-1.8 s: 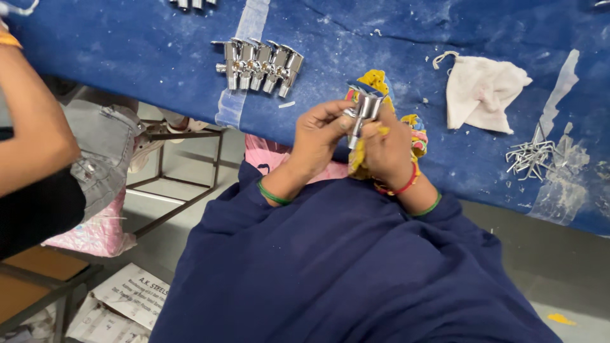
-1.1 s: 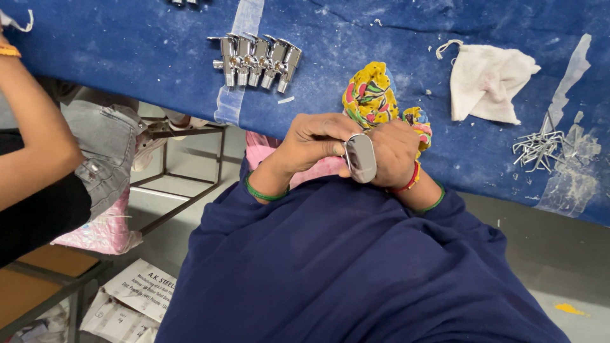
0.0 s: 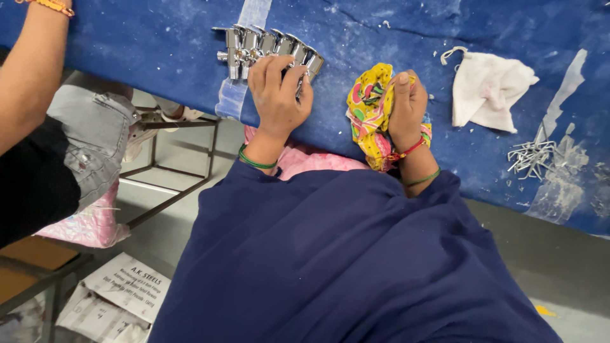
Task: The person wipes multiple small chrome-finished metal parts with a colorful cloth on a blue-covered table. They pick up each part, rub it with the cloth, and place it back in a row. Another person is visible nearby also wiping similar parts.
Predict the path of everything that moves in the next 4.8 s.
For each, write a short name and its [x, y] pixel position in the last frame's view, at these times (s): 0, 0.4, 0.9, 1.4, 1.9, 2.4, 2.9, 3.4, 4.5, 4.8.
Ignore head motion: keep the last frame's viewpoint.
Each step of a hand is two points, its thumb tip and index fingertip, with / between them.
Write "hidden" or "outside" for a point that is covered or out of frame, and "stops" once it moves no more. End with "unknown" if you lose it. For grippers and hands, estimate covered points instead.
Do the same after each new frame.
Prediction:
yellow patterned cloth: [374, 112] [377, 107] [375, 106] [383, 100] [381, 100] [384, 101] [382, 101] [377, 108] [383, 110] [390, 102]
chrome angle valve: [308, 72] [312, 62] [326, 67] [348, 120] [351, 136] [351, 132] [342, 127] [334, 97] [326, 53] [326, 53]
left hand: [306, 77]/[303, 66] [324, 73]/[303, 53] [343, 76]/[323, 59] [368, 130]/[355, 103] [374, 140]/[358, 121] [377, 140]/[357, 115] [369, 143]/[345, 107] [333, 92]/[342, 88] [349, 106]/[349, 101] [349, 97]/[351, 89]
right hand: [406, 74]/[393, 89] [408, 67]/[398, 83] [403, 63]/[395, 80] [408, 62]/[397, 79] [407, 66]/[395, 79] [409, 67]/[395, 81] [409, 65]/[396, 81] [408, 66]/[394, 82] [414, 69]/[402, 79] [392, 84]/[408, 70]

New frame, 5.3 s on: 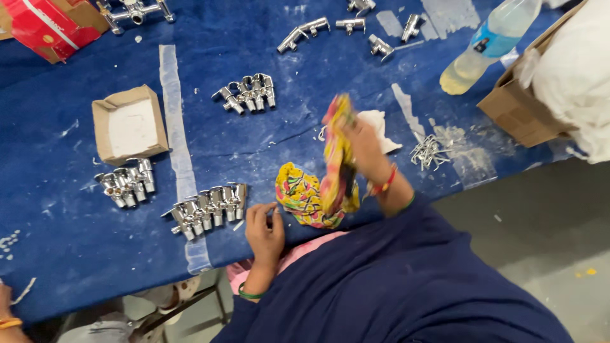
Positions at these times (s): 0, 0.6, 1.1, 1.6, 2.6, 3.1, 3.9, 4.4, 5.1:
yellow patterned cloth: [319, 181] [312, 175] [274, 114] [283, 119] [282, 154] [279, 158] [315, 167] [313, 167] [312, 174]
chrome angle valve: [230, 99] [230, 99] [230, 99] [230, 99] [230, 99] [230, 99] [230, 99] [230, 99] [233, 123]
left hand: [275, 209]/[273, 204] [279, 211]/[279, 205] [282, 217]/[282, 210] [281, 217]/[280, 209] [272, 213]/[267, 211] [273, 206]/[268, 204] [274, 206]/[271, 204] [238, 137]/[236, 123] [231, 138]/[223, 140]
right hand: [339, 120]/[330, 113] [274, 43]/[275, 39] [204, 95]/[213, 80] [216, 92]/[223, 76] [279, 158]/[289, 152] [286, 132]/[295, 131] [279, 179]/[272, 160] [276, 183]/[273, 161] [284, 187]/[282, 164]

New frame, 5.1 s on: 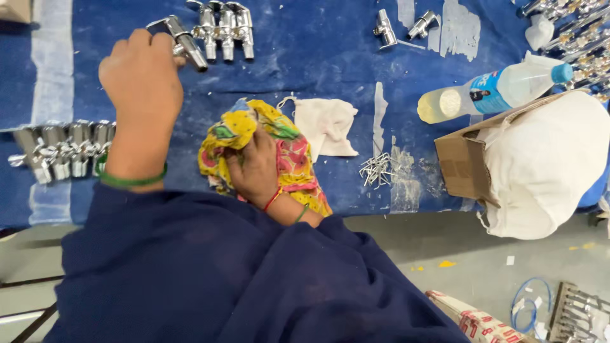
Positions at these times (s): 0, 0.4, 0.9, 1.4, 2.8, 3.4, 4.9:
yellow patterned cloth: [267, 152] [268, 161] [212, 183] [189, 170] [194, 151] [190, 147] [219, 160]
chrome angle valve: [185, 43] [167, 183] [186, 188] [181, 180] [140, 152] [152, 131] [146, 215]
left hand: [176, 60]/[162, 58] [153, 195]/[143, 177] [188, 215]/[185, 171] [137, 167]/[174, 146] [116, 152]/[126, 112] [134, 123]/[160, 116] [114, 203]/[150, 159]
right hand: [228, 154]/[235, 126] [265, 157]/[274, 131] [203, 153]/[205, 122] [185, 166]/[173, 147] [183, 147]/[170, 129] [175, 162]/[188, 140] [197, 162]/[189, 162]

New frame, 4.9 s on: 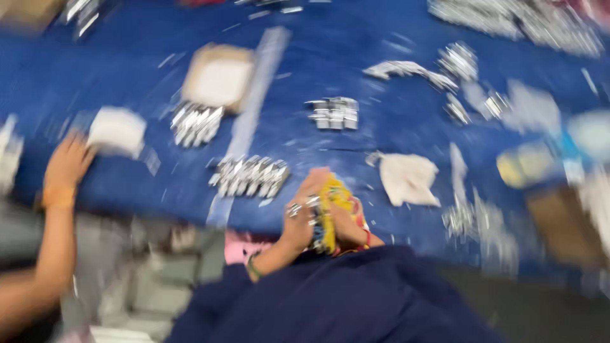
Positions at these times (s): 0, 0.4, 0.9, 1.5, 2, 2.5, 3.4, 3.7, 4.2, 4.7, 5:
yellow patterned cloth: [338, 210] [340, 213] [349, 206] [341, 214] [343, 211] [346, 218] [340, 204] [341, 194] [359, 189] [343, 203] [344, 198]
chrome angle valve: [313, 217] [323, 194] [315, 183] hidden hidden [354, 226] hidden hidden [350, 215] [340, 203] [333, 196]
left hand: [305, 199]/[325, 181] [312, 184]/[341, 182] [325, 185]/[332, 179] [341, 228]/[344, 213] [349, 227]/[350, 214] [349, 232]/[350, 220] [353, 230]/[357, 213] [349, 228]/[352, 214] [356, 230]/[350, 218] [329, 159]/[358, 162] [347, 181]/[356, 165]
right hand: [322, 206]/[314, 206] [313, 213]/[308, 210] [327, 208]/[337, 187] [325, 211]/[329, 197] [330, 213]/[325, 196] [335, 195]/[330, 190] [322, 206]/[330, 189] [326, 196]/[337, 170] [359, 168]/[382, 152] [345, 197]/[346, 178] [354, 182]/[356, 171]

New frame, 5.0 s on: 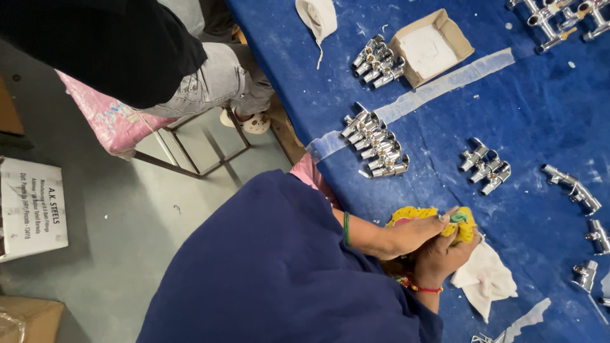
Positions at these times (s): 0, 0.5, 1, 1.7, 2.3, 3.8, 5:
yellow patterned cloth: [434, 232] [420, 227] [405, 241] [399, 243] [414, 239] [396, 237] [419, 246]
chrome angle valve: [419, 222] [420, 205] [411, 222] [405, 208] [425, 222] [434, 184] [424, 183]
chrome angle valve: [475, 156] [475, 156] [475, 156] [475, 156] [475, 156] [475, 156] [448, 235]
left hand: [448, 220]/[459, 213] [416, 186]/[436, 197] [416, 188]/[435, 207] [393, 170]/[431, 207] [427, 243]/[434, 232] [420, 183]/[424, 178] [426, 239]/[447, 233]
right hand: [457, 226]/[463, 218] [416, 227]/[421, 213] [407, 228]/[395, 233] [404, 232]/[392, 225] [396, 232]/[400, 223] [413, 233]/[417, 226] [443, 229]/[443, 222]

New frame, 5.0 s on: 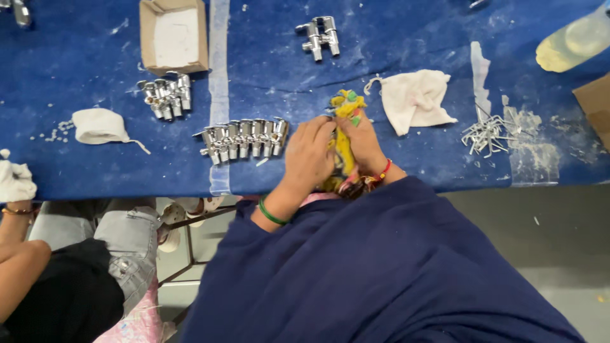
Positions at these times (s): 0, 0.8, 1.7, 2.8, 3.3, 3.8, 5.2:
yellow patterned cloth: [347, 143] [326, 144] [332, 142] [338, 148] [317, 139] [325, 138] [341, 146]
chrome angle valve: [333, 129] [290, 150] [285, 141] [296, 130] hidden hidden [312, 148]
left hand: [333, 145]/[334, 124] [277, 136]/[283, 113] [278, 153]/[264, 119] [283, 137]/[297, 121] [333, 164]/[334, 158] [340, 172]/[342, 164] [311, 144]/[311, 138]
right hand: [343, 113]/[339, 106] [293, 136]/[301, 152] [295, 134]/[284, 125] [323, 142]/[312, 143] [337, 139]/[317, 132] [306, 161]/[290, 158] [333, 105]/[330, 109]

